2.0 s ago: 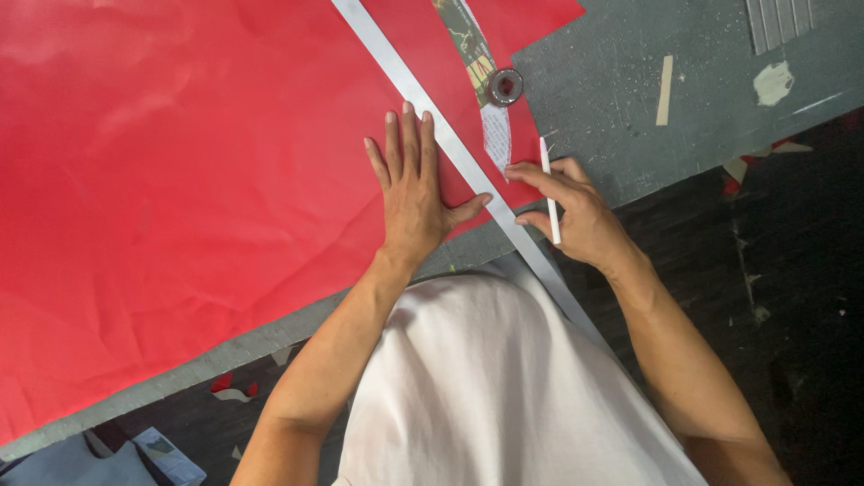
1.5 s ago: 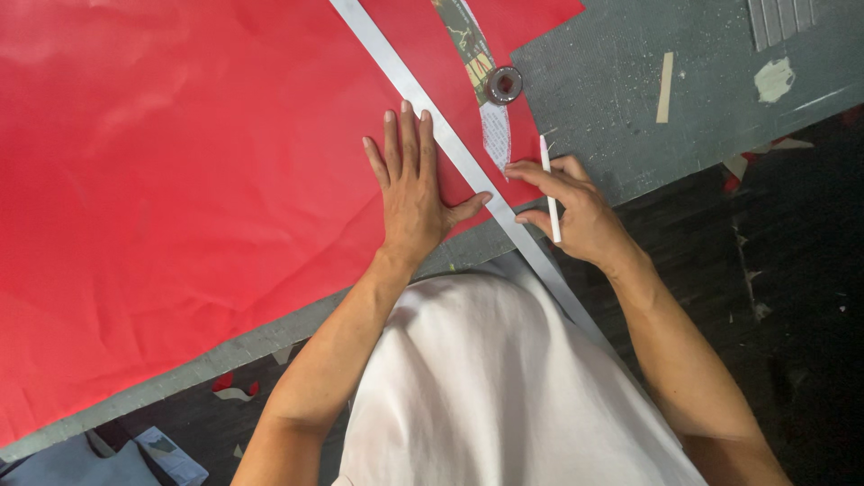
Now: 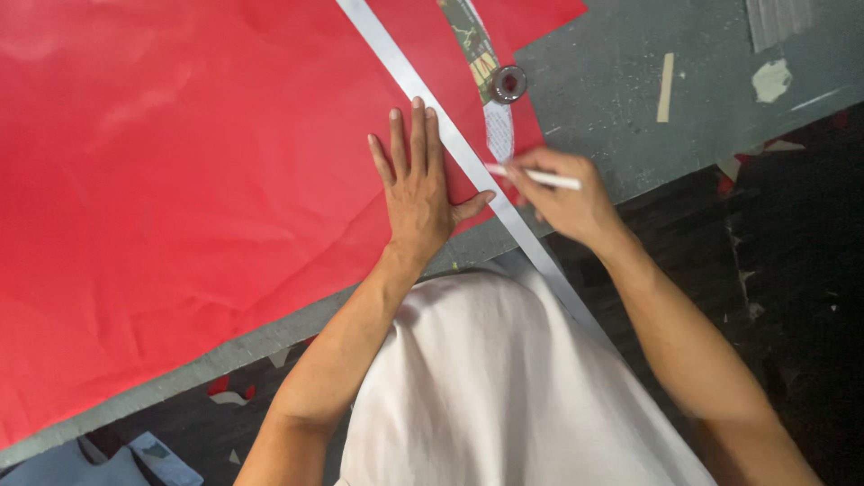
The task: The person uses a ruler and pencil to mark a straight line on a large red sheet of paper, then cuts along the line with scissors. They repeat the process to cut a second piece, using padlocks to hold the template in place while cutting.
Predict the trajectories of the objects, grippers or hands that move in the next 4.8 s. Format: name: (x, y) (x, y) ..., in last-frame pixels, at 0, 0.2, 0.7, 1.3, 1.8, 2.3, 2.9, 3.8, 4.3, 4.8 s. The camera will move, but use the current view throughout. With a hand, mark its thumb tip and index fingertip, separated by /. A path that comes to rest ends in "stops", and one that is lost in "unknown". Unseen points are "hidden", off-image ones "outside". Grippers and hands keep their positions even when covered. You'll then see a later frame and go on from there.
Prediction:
long metal ruler: (494, 197) (497, 200) (529, 208) outside outside (818, 174) stops
white pencil: (535, 177) (591, 248) (629, 304) outside outside outside stops
scissors with red and black handles: hidden hidden hidden outside outside outside outside (538, 239) stops
left hand: (494, 203)/(425, 116) (498, 199)/(427, 115) (479, 178)/(416, 117) (480, 166)/(460, 128) (487, 177)/(474, 148) (482, 178)/(471, 159) (476, 215)/(463, 188) (478, 226)/(459, 214) stops
right hand: (513, 175)/(508, 172) (574, 246)/(566, 229) (602, 304)/(601, 289) outside outside outside (700, 59)/(725, 40) (559, 316)/(556, 289) (549, 315)/(551, 287) (546, 312)/(550, 292)

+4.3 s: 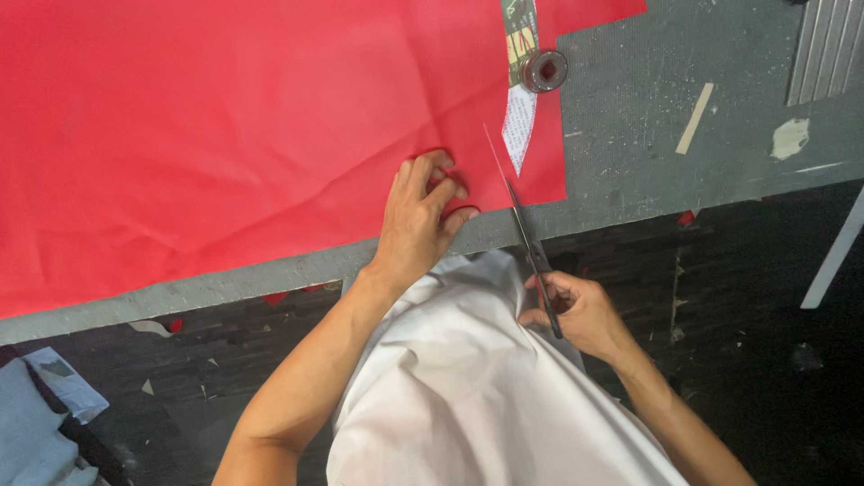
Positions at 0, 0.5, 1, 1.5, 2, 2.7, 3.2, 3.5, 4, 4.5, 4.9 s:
scissors with red and black handles: (529, 247) (529, 249) (522, 234) (516, 224) (510, 215) (538, 220) (536, 214) (536, 216) (531, 218) (510, 277) (485, 252)
round metal socket weight: (545, 70) (545, 70) (545, 70) (545, 70) (545, 70) (545, 70) (527, 66) (512, 73) (527, 72) (520, 85) (520, 85)
left hand: (474, 216)/(458, 200) (471, 218)/(458, 199) (473, 217)/(457, 198) (471, 218)/(455, 199) (469, 218)/(454, 198) (517, 115)/(535, 17) (508, 99)/(540, 41) (504, 106)/(507, 40) (488, 143)/(526, 32) (484, 142)/(511, 23) (489, 146)/(516, 28)
right hand: (521, 322)/(527, 292) (520, 318)/(526, 298) (509, 300)/(521, 282) (502, 291)/(517, 273) (495, 277)/(507, 259) (516, 278)/(527, 264) (513, 274)/(526, 259) (515, 276)/(528, 259) (510, 277)/(523, 263) (483, 338)/(485, 316) (442, 301)/(448, 287)

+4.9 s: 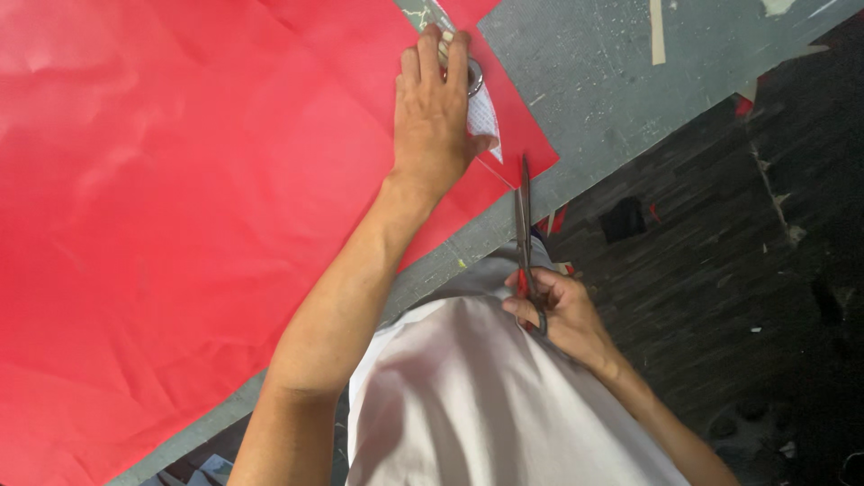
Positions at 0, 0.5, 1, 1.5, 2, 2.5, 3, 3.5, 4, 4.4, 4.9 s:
scissors with red and black handles: (525, 243) (516, 252) (514, 251) (517, 251) (517, 242) (520, 241) (524, 227) (527, 210) (535, 186) (538, 164) (541, 142)
left hand: (489, 144)/(461, 33) (486, 147)/(453, 56) (487, 146)/(452, 57) (488, 143)/(456, 54) (481, 147)/(457, 42) (484, 147)/(454, 59) (486, 149)/(450, 43) (482, 142)/(446, 34) (491, 137)/(448, 28) (495, 137)/(449, 27) (494, 132)/(456, 24)
right hand: (504, 305)/(507, 289) (485, 309)/(495, 288) (481, 307)/(492, 287) (485, 307)/(497, 289) (488, 301)/(500, 282) (491, 296)/(503, 280) (497, 283)/(510, 267) (506, 269)/(518, 253) (519, 249)/(530, 234) (523, 226)/(536, 213) (528, 205)/(541, 191)

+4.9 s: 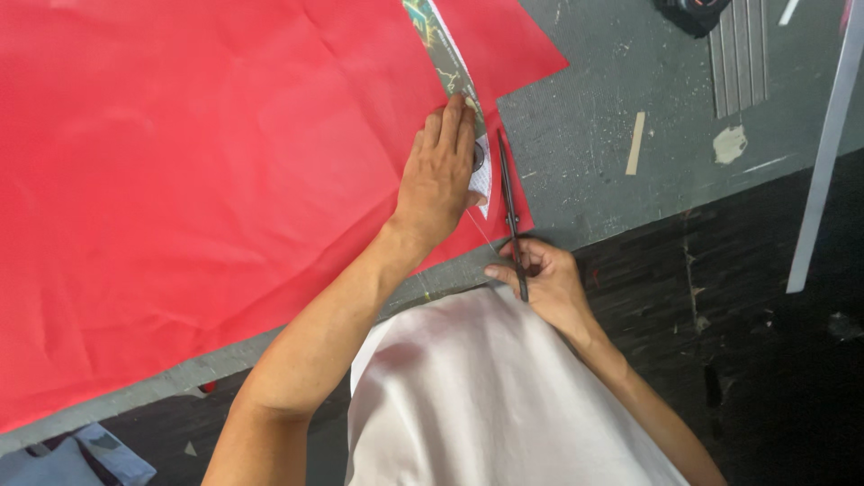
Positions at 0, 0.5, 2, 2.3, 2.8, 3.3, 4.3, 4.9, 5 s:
scissors with red and black handles: (512, 217) (515, 195) (509, 128) (511, 131) (511, 127) (511, 109) (482, 58) (474, 35) (471, 32)
left hand: (474, 200)/(465, 106) (475, 198)/(466, 101) (476, 189)/(464, 90) (474, 185)/(463, 84) (445, 78)/outside (457, 95)/outside (452, 97)/outside (450, 88)/outside (449, 90)/outside
right hand: (489, 270)/(502, 258) (494, 250)/(505, 239) (495, 192)/(505, 180) (501, 192)/(513, 180) (504, 189)/(516, 175) (502, 169)/(514, 158) (477, 123)/(489, 113) (469, 102)/(483, 94) (465, 98)/(477, 86)

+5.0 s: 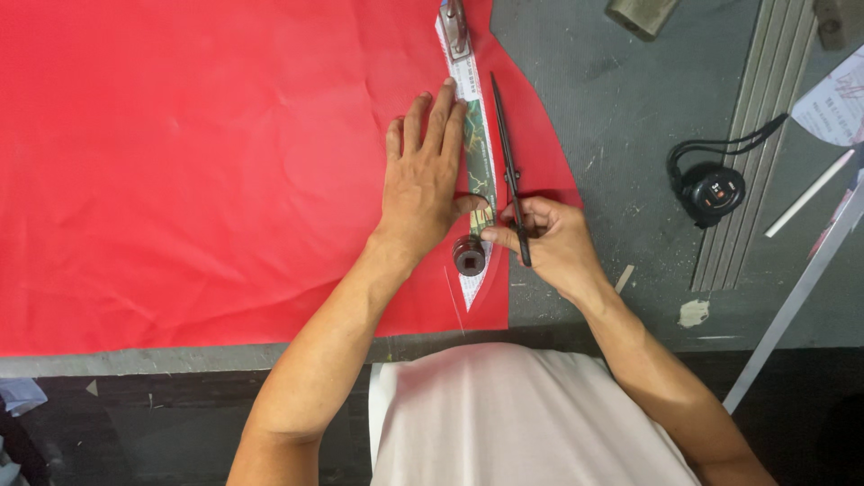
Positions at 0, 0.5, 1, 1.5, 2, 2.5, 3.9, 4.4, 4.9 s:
scissors with red and black handles: (512, 174) (506, 152) (505, 134) (505, 109) (503, 95) (496, 78) (512, 167) (638, 239) (632, 298)
metal padlock: (834, 23) (834, 23) (834, 23) (834, 23) (834, 23) (834, 23) (834, 23) outside outside
jagged red paper offcut: hidden hidden hidden hidden hidden hidden (529, 123) (580, 114) (571, 147)
left hand: (472, 208)/(457, 101) (470, 211)/(455, 102) (470, 205)/(454, 97) (473, 203)/(455, 96) (377, 64)/outside (384, 33)/outside (385, 55)/outside (478, 281)/(460, 219) (468, 278)/(471, 221)
right hand: (486, 232)/(499, 220) (483, 214)/(497, 206) (481, 200)/(497, 194) (474, 177)/(492, 170) (474, 170)/(487, 162) (471, 155)/(484, 148) (501, 216)/(519, 209) (604, 268)/(651, 245) (679, 183)/(708, 150)

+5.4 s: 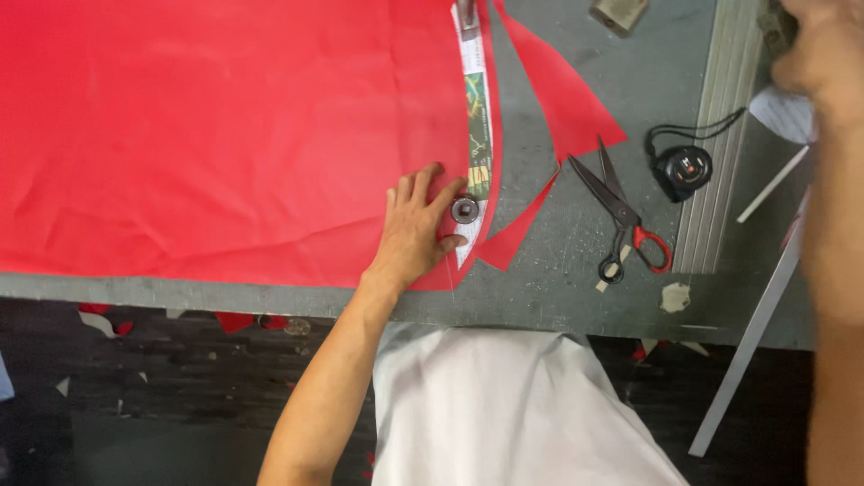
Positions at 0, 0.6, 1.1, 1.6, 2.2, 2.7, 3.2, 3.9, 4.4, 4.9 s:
scissors with red and black handles: (622, 212) (622, 212) (622, 212) (622, 212) (622, 212) (617, 221) (619, 222) (568, 234) (461, 340) (423, 317)
round metal socket weight: (464, 209) (464, 209) (464, 209) (472, 208) (485, 213) stops
metal padlock: (780, 30) (607, 86) (507, 107) (505, 99) stops
metal padlock: (467, 16) (467, 16) (467, 16) (467, 16) (467, 16) (467, 16) outside outside (480, 8) hidden
left hand: (461, 246)/(464, 178) (458, 250)/(464, 183) (458, 247)/(464, 178) (457, 244)/(461, 177) (462, 250)/(461, 174) (431, 152)/(426, 111) (478, 43)/outside (496, 2)/outside (473, 41)/outside (424, 225)/(432, 204)
right hand: (784, 60)/(784, 15) (615, 128)/(613, 69) (507, 143)/(489, 84) (468, 229)/(468, 192) (552, 239)/(575, 198) (606, 272)/(634, 243) (618, 273)/(643, 225) (556, 296)/(584, 262) (431, 393)/(445, 364) (398, 361)/(400, 349)

